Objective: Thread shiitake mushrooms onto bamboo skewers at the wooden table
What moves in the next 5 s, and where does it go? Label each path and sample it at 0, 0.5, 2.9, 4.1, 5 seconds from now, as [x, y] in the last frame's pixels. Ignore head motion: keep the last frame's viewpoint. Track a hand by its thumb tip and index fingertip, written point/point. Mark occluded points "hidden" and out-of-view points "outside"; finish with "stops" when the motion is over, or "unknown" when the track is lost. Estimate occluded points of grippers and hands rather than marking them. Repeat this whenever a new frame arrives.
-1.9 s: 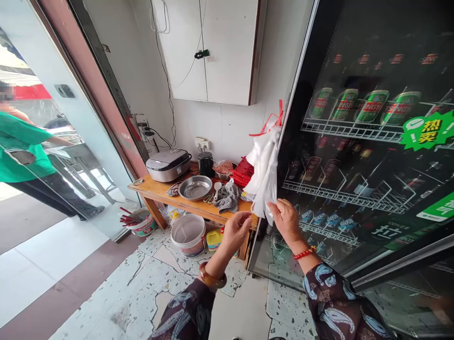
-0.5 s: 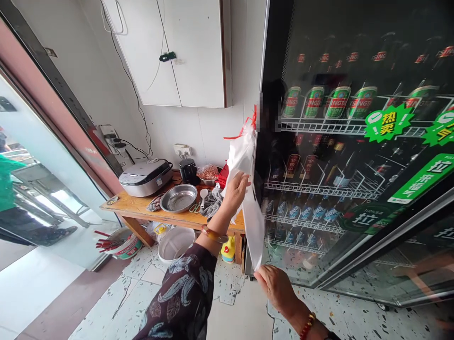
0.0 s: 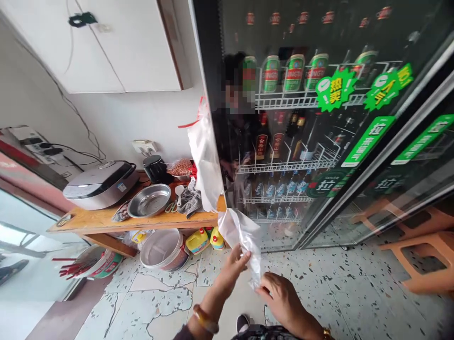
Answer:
clear plastic bag: [243, 238] [354, 294] hidden hidden hidden
left hand: [252, 249]/[251, 239] [344, 265]/[341, 275] unknown
right hand: [262, 284]/[263, 294] [377, 326]/[374, 339] unknown

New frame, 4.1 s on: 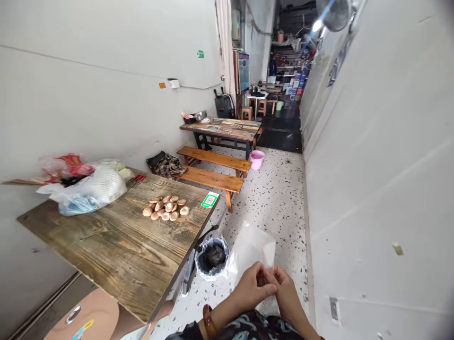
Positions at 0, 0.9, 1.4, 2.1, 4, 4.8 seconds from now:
clear plastic bag: [252, 257] [238, 173] [218, 163] [203, 178] [173, 229] [171, 222]
left hand: [274, 289]/[265, 280] [233, 176]/[231, 184] [192, 172]/[194, 180] [187, 171]/[189, 175] [184, 211]/[186, 219] [177, 206]/[178, 210]
right hand: [267, 269]/[270, 279] [247, 162]/[249, 167] unknown

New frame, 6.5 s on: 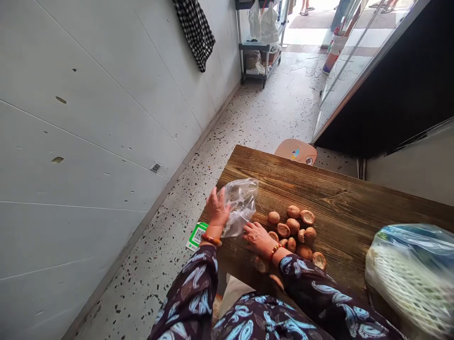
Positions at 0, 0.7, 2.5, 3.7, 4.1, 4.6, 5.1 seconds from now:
clear plastic bag: [239, 204] [239, 204] [240, 217] hidden [243, 222] stops
pile of shiitake mushrooms: [292, 234] [292, 238] [288, 224] stops
left hand: [228, 203]/[224, 192] [218, 205]/[221, 201] [244, 208]/[237, 199] unknown
right hand: [247, 244]/[243, 239] [266, 241]/[264, 244] unknown

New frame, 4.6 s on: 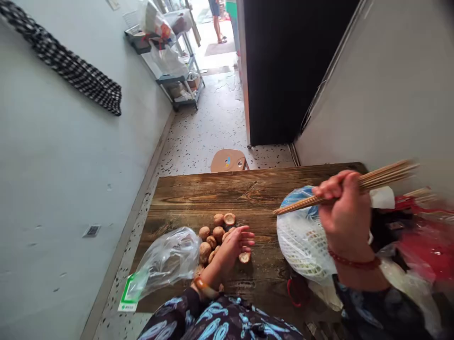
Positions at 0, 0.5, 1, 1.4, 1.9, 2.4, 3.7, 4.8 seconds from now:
clear plastic bag: [167, 260] [167, 260] [166, 265] [169, 255] [172, 254] [172, 254] [163, 273] [163, 273]
bundle of bamboo skewers: [348, 187] [257, 251] [286, 282] [271, 251] [271, 254] [270, 257] [260, 265] [257, 265]
left hand: [240, 227]/[248, 228] [210, 258]/[225, 258] [168, 286]/[176, 274] [187, 264]/[187, 248] [191, 263]/[193, 245] [195, 263]/[192, 250] [191, 287]/[192, 272] [189, 293]/[190, 279]
right hand: [352, 171]/[341, 185] [246, 248]/[244, 257] [266, 272]/[266, 274] [266, 264]/[276, 261] unknown

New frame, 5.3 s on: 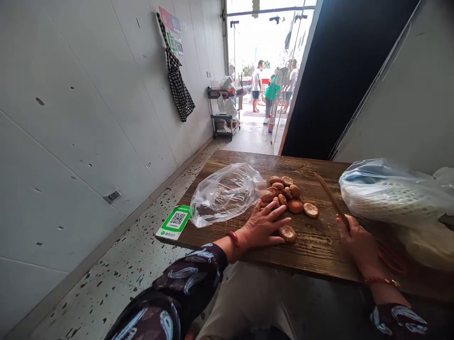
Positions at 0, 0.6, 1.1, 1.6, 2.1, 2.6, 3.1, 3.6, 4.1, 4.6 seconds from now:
bundle of bamboo skewers: [332, 200] [320, 201] [307, 198] [295, 200] [294, 202] [294, 201] [294, 202] [294, 202] [339, 206] [333, 203]
single bamboo skewer: hidden hidden hidden hidden hidden hidden hidden hidden [271, 184] [286, 197]
left hand: [283, 241]/[290, 220] [286, 195]/[288, 190] [280, 194]/[282, 191] [275, 184]/[276, 187] [273, 183]/[272, 189] [271, 183]/[270, 191] [272, 183]/[271, 191] [270, 182]/[269, 188] [253, 172]/[251, 179] [269, 179]/[267, 185]
right hand: [337, 221]/[339, 216] [331, 219]/[332, 212] [321, 219]/[321, 214] [307, 220]/[306, 215] [307, 221]/[307, 215] [307, 221]/[308, 216] [308, 221]/[308, 216] [308, 220]/[308, 217] [347, 224]/[348, 219] [310, 211]/[304, 203]

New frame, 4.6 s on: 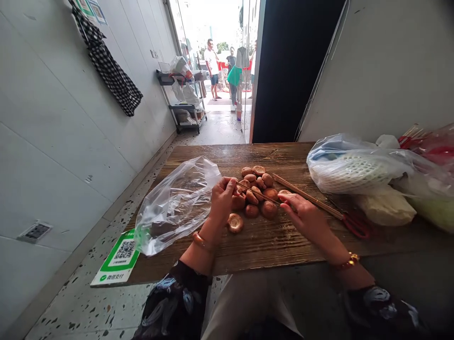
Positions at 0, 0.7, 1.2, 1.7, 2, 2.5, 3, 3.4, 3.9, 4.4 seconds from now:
single bamboo skewer: [259, 195] [262, 196] [261, 199] [258, 198] [261, 198] [291, 188] [292, 189] [293, 187] [288, 205] [293, 206]
left hand: [237, 179]/[236, 186] [247, 184]/[245, 192] [242, 182]/[241, 189] [246, 184]/[243, 192] [246, 186]/[247, 188] [241, 186]/[242, 186] [241, 186]/[243, 186] [245, 187]/[245, 189] [240, 202]/[247, 195] [247, 200]/[246, 191]
right hand: [285, 205]/[279, 197] [279, 208]/[277, 213] [318, 194]/[317, 195] [271, 208]/[265, 200] [276, 210]/[271, 205] [310, 199]/[306, 196] [312, 197]/[307, 193] [312, 195]/[307, 192] [299, 214]/[292, 209] [302, 213]/[295, 210]

